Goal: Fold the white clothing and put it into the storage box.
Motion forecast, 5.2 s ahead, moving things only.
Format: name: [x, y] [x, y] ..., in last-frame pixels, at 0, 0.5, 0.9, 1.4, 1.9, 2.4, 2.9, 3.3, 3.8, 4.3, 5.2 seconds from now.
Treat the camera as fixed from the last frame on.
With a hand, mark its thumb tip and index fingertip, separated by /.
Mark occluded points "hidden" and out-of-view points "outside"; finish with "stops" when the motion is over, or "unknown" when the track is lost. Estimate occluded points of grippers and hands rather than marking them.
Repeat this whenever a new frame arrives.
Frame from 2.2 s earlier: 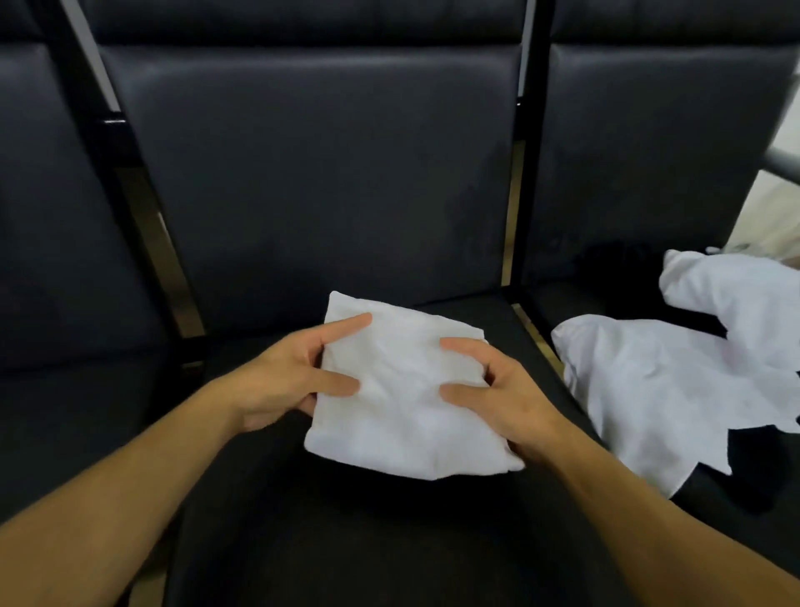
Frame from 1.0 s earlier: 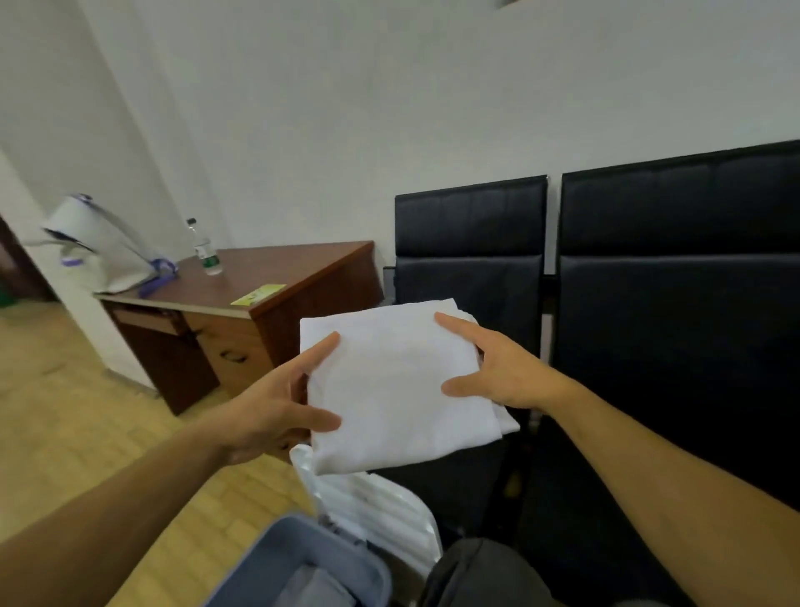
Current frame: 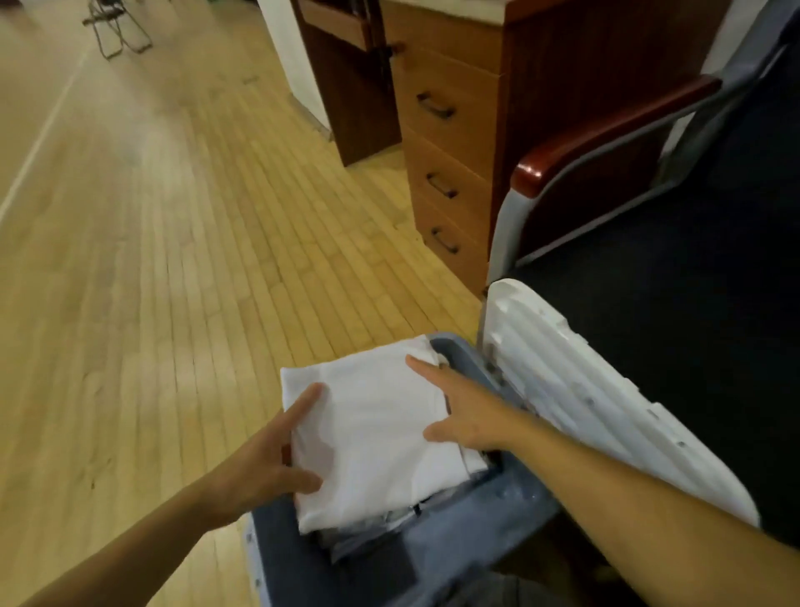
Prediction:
folded white garment: [372, 433] [346, 485] [350, 491] [344, 486] [344, 486] hidden hidden hidden hidden hidden hidden
left hand: [320, 485]/[322, 387] [319, 517]/[303, 451] [324, 501]/[307, 457] [331, 411]/[328, 411] [675, 399]/[662, 440] unknown
right hand: [425, 432]/[411, 354] [388, 472]/[366, 431] [393, 463]/[381, 445] [355, 402]/[352, 408] [702, 395]/[681, 414] unknown

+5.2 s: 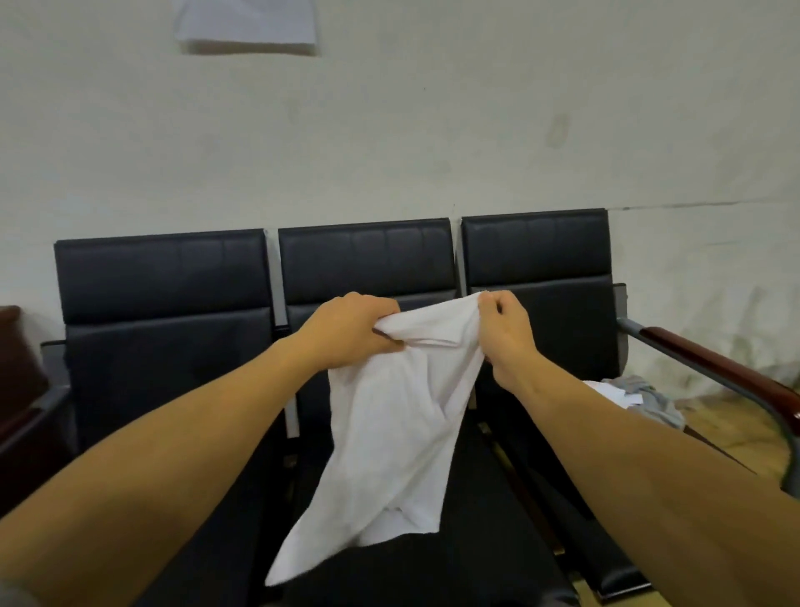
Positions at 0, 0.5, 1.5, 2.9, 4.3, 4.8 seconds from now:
white tank top: [394, 426] [408, 424] [402, 433] [362, 517] [379, 512] [375, 365]
left hand: [399, 340]/[395, 334] [362, 313]/[371, 329] [362, 335]/[356, 326] [375, 456]/[373, 426] [365, 371]/[367, 367] [281, 268]/[278, 271]
right hand: [488, 294]/[476, 301] [403, 330]/[419, 342] [448, 362]/[440, 376] [383, 404]/[384, 401] [373, 376]/[366, 363] [477, 270]/[487, 272]

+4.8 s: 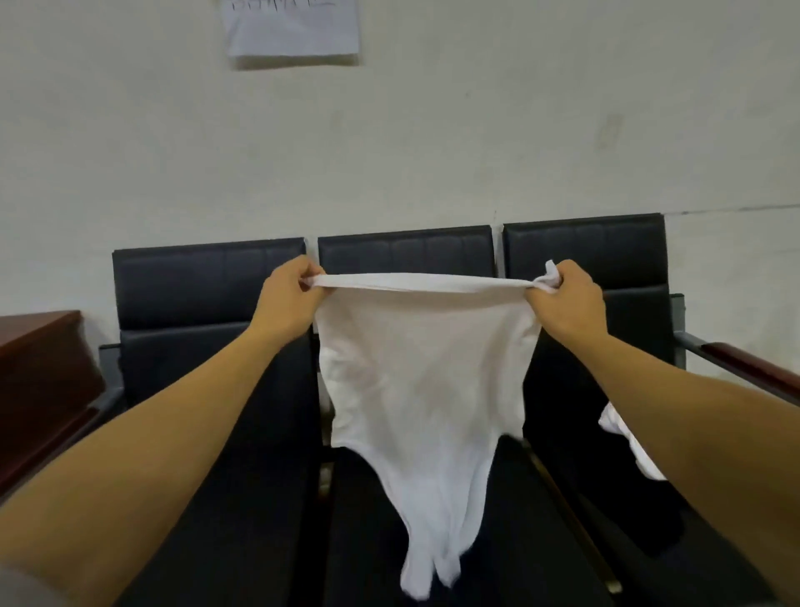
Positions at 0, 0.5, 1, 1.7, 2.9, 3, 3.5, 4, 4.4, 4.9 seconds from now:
white tank top: [428, 388] [448, 559] [441, 549] [433, 483] [435, 498] [435, 499] [447, 486] [458, 493] [453, 501] [415, 547]
left hand: [328, 283]/[325, 285] [384, 601]/[375, 579] [370, 510]/[350, 490] [352, 393]/[352, 381] [347, 567]/[334, 563] [344, 567]/[335, 568] [419, 517]/[425, 502] [452, 574]/[450, 564] [383, 553]/[384, 538] outside
right hand: [532, 286]/[543, 288] [545, 605]/[543, 578] [495, 512]/[512, 477] [496, 393]/[496, 386] [465, 572]/[456, 535] [460, 576]/[452, 538] [461, 576]/[457, 545] [452, 561]/[472, 542] [480, 574]/[482, 526] [485, 585]/[484, 567]

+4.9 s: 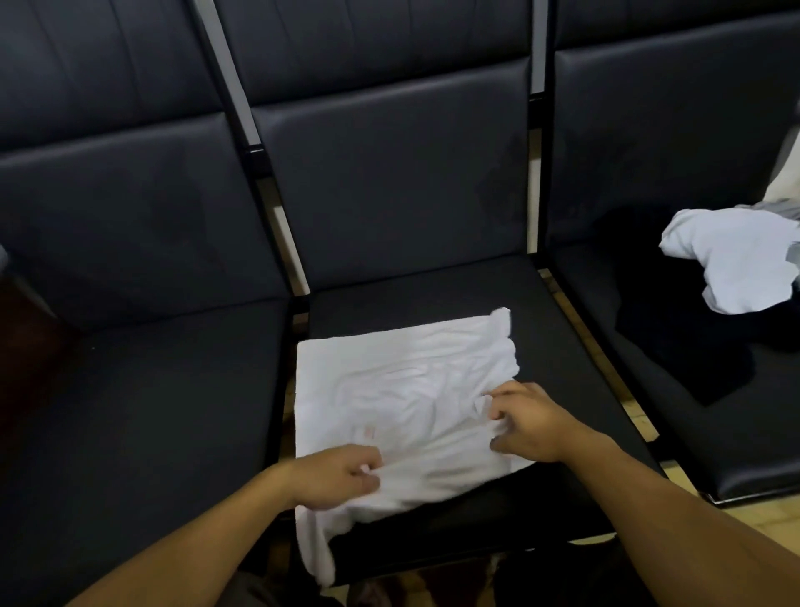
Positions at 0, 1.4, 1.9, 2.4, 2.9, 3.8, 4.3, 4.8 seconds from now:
white tank top: [406, 413] [412, 386] [431, 398] [413, 390] [365, 395] [418, 392] [422, 391] [428, 387]
left hand: [384, 482]/[376, 486] [398, 420]/[391, 367] [468, 469]/[434, 397] [465, 461]/[421, 388] [456, 465]/[410, 476] [381, 399]/[379, 410] [374, 401]/[385, 359] [373, 401]/[371, 362]
right hand: [493, 447]/[493, 428] [481, 387]/[489, 349] [515, 409]/[527, 353] [502, 359]/[482, 341] [412, 394]/[384, 391] [448, 377]/[454, 373] [459, 378]/[468, 370] [477, 348]/[460, 342]

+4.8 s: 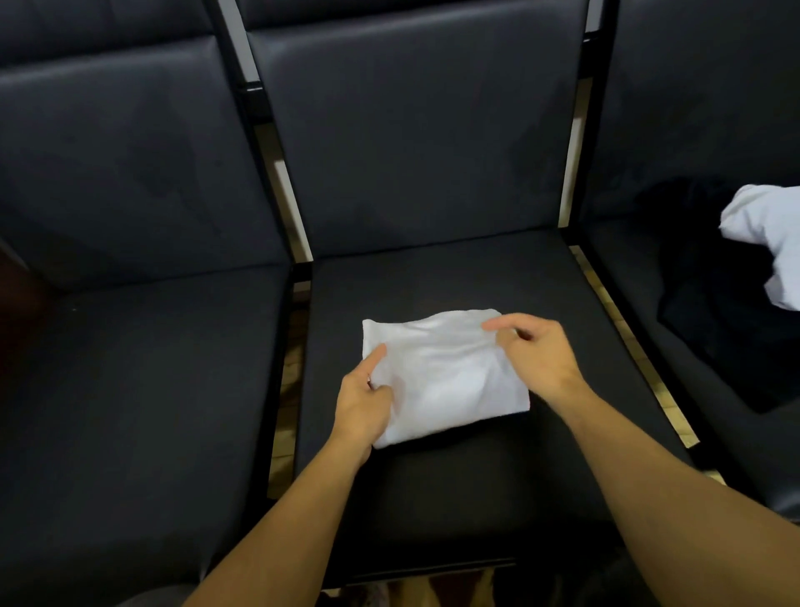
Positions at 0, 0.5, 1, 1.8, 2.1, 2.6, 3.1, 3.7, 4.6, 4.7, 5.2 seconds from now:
white tank top: [444, 375] [437, 384] [448, 380] [383, 414] hidden hidden outside outside hidden hidden hidden
left hand: [380, 387]/[380, 344] [397, 373]/[388, 333] [421, 387]/[416, 334] [233, 522]/[192, 262] outside unknown
right hand: [502, 335]/[484, 328] [475, 391]/[480, 346] [469, 384]/[458, 345] [495, 455]/[554, 182] [382, 516]/[414, 74] outside outside outside unknown

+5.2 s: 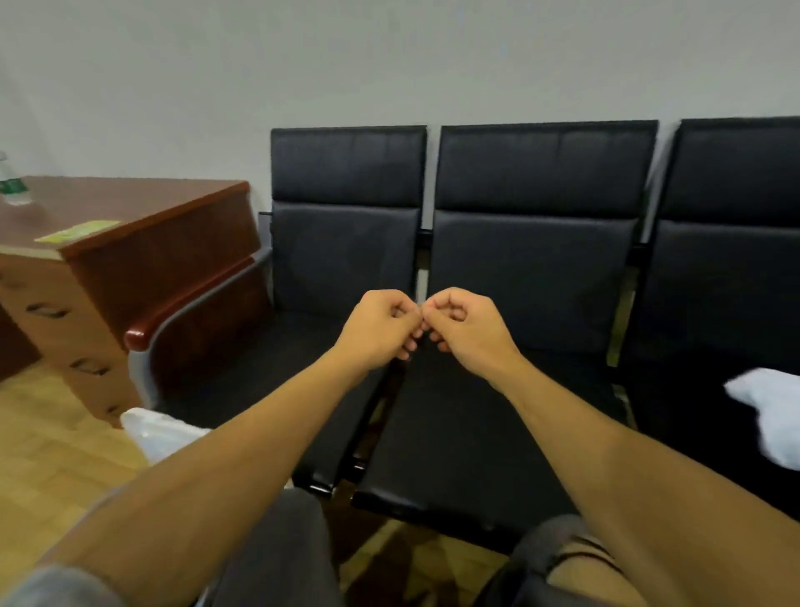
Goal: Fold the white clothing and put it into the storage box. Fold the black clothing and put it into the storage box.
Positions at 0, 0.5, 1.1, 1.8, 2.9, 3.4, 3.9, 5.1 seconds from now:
black garment: [760, 472] [760, 472] [760, 472] outside outside [789, 312] [560, 302] [518, 354]
left hand: [418, 315]/[421, 325] [654, 377]/[656, 388] [703, 464]/[706, 470] outside [796, 236]/outside [657, 200]/[661, 203] [533, 203]/[531, 205] [449, 225]/[455, 227]
right hand: [429, 314]/[423, 316] [661, 379]/[656, 380] [728, 485]/[739, 490] outside unknown

